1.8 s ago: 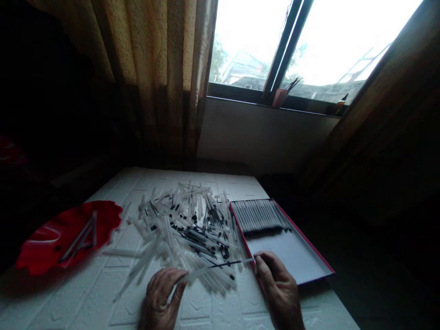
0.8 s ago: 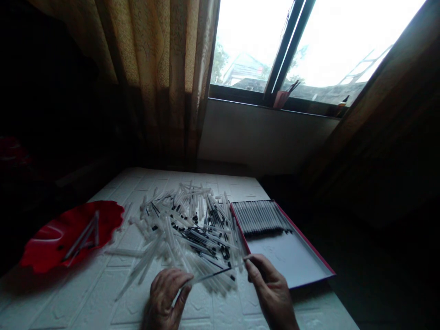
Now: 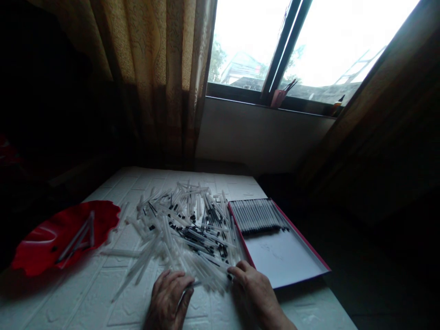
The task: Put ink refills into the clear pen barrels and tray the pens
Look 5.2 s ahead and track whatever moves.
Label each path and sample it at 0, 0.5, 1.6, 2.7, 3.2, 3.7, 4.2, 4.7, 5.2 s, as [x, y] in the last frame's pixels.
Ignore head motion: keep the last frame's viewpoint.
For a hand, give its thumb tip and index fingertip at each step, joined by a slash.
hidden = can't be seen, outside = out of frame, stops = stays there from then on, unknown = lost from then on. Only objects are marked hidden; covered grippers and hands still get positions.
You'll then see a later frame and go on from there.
clear pen barrel: [191, 286] [191, 286] [196, 288] [203, 291] [207, 295] [208, 294] [209, 298] [210, 298] [209, 313]
small black pen plug: [230, 277] [228, 276] [220, 281] [224, 286] [225, 293] [226, 292] [228, 297] [227, 298] hidden
left hand: [189, 292]/[193, 281] [189, 292]/[193, 281] [191, 293]/[196, 284] [192, 296]/[199, 288] [194, 299]/[200, 292] [195, 298]/[201, 292] [195, 300]/[203, 297] [197, 298]/[203, 296] [207, 315]/[208, 312]
right hand: [242, 281]/[228, 275] [235, 279]/[226, 278] [222, 284]/[217, 280] [226, 290]/[221, 288] [225, 286]/[227, 304] [227, 292]/[224, 296] [228, 288]/[228, 313] [228, 293]/[227, 304] [214, 319]/[210, 312]

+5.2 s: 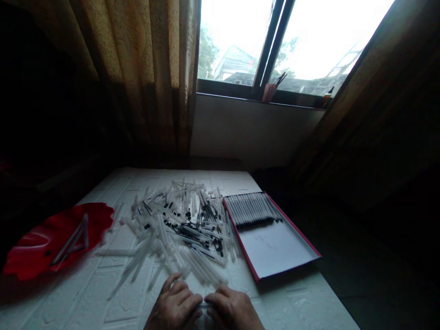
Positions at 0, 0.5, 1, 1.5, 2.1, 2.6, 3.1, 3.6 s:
clear pen barrel: [203, 303] [216, 286] [215, 292] [213, 296] [215, 296] [217, 294] [212, 298] [212, 300]
clear pen cap: hidden hidden [186, 275] [187, 289] [185, 283] [184, 283] [187, 283] [192, 294]
left hand: [201, 305]/[202, 303] [181, 280]/[185, 276] [185, 275]/[188, 270] [191, 297]/[192, 287] [184, 290]/[189, 276] [181, 281]/[182, 277] [186, 276]/[184, 275] [197, 291]/[193, 294]
right hand: [209, 309]/[206, 303] [229, 298]/[221, 288] [227, 302]/[218, 293] [226, 305]/[217, 298] [227, 306]/[219, 299] [228, 307]/[219, 300] [225, 308]/[216, 303] [224, 307]/[218, 303]

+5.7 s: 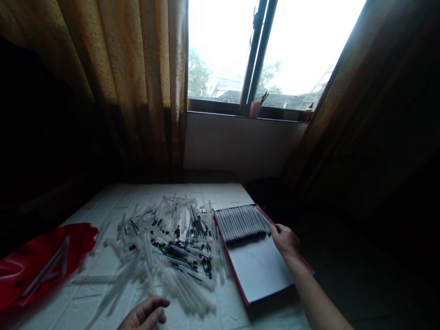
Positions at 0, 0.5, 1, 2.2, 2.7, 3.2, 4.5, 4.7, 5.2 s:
clear pen barrel: hidden hidden hidden hidden [177, 292] [165, 291] [162, 283] stops
black ink refill: hidden hidden hidden hidden hidden [211, 264] [211, 256] [211, 255] [203, 261]
right hand: [273, 225]/[271, 226] [260, 224]/[263, 222] [276, 234]/[272, 233] [215, 255]/[210, 259] [192, 290]/[185, 287] [208, 261]/[205, 263] [230, 247]/[229, 250] [230, 247]/[229, 249] [226, 249]/[225, 251]

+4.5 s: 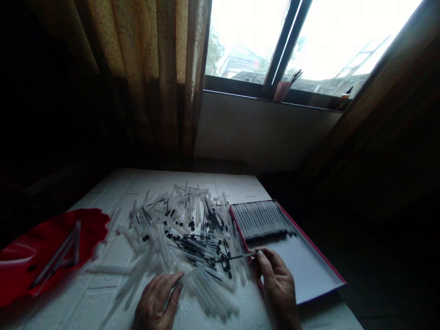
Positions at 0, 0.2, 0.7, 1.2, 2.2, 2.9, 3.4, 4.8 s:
clear pen barrel: [180, 281] [182, 282] [181, 283] [187, 283] [187, 281] [183, 282] [188, 289] [197, 290]
black ink refill: [234, 258] [235, 257] [226, 262] [224, 264] [196, 272] hidden hidden hidden
small black pen plug: hidden hidden hidden hidden hidden [221, 236] [221, 260] [216, 281]
left hand: [178, 289]/[182, 275] [179, 290]/[183, 277] [179, 291]/[184, 278] [181, 293]/[185, 281] [182, 297]/[186, 280] [180, 295]/[182, 280] [185, 299]/[189, 285] [187, 303]/[192, 288]
right hand: [259, 251]/[254, 253] [260, 251]/[255, 252] [254, 253]/[250, 253] [251, 252]/[248, 253] [218, 266]/[208, 255] [223, 240]/[220, 245] [221, 263]/[216, 260] [219, 282]/[210, 282]

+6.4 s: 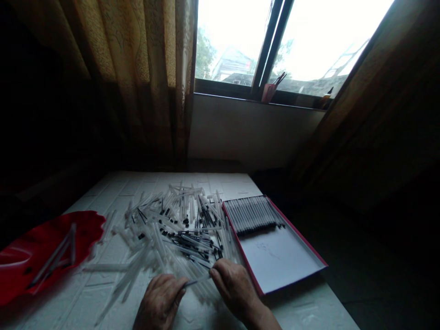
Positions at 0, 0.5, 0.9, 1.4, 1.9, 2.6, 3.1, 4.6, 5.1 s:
clear pen barrel: [193, 281] [194, 283] [195, 284] [196, 288] [199, 289] [200, 292] [200, 293] [199, 292] [201, 318]
small black pen plug: [210, 272] [213, 276] [213, 278] [215, 282] [217, 286] [218, 289] [218, 290] [225, 286] hidden
left hand: [183, 293]/[188, 281] [185, 295]/[189, 283] [184, 296]/[190, 283] [187, 298]/[192, 286] [188, 297]/[195, 288] [189, 297]/[197, 289] [190, 299]/[198, 291] [188, 298]/[188, 292] [191, 319]/[188, 321]
right hand: [212, 269]/[213, 281] [215, 272]/[210, 274] [216, 274]/[214, 284] [218, 283]/[213, 278] [220, 279]/[217, 294] [221, 286]/[218, 297] [221, 287]/[216, 292] [229, 280]/[228, 298] [225, 305]/[221, 289]

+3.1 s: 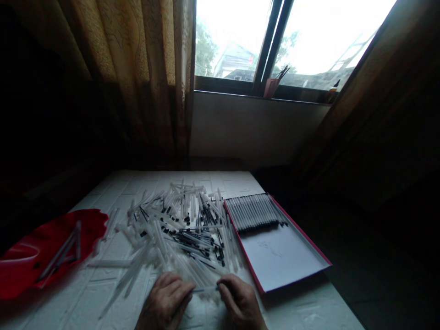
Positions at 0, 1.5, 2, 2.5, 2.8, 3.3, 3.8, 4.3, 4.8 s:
clear pen barrel: [200, 290] [199, 289] [201, 314] [211, 301] [212, 297] [215, 296] [216, 301] [211, 302] [207, 300]
clear pen cap: hidden hidden hidden hidden hidden [181, 275] [190, 287] [188, 286] [190, 291]
left hand: [189, 296]/[197, 288] [187, 294]/[188, 288] [190, 315]/[188, 316] [177, 293]/[179, 291] [178, 275]/[179, 270] [180, 277]/[184, 270] [191, 294]/[192, 281] [188, 283]/[186, 278] [193, 288]/[190, 286]
right hand: [221, 284]/[216, 290] [229, 277]/[228, 295] [225, 303]/[221, 286] [218, 311]/[211, 302] [219, 305]/[213, 297] [221, 305]/[214, 297] [221, 308]/[214, 302] [221, 312]/[214, 307] [219, 311]/[212, 306]

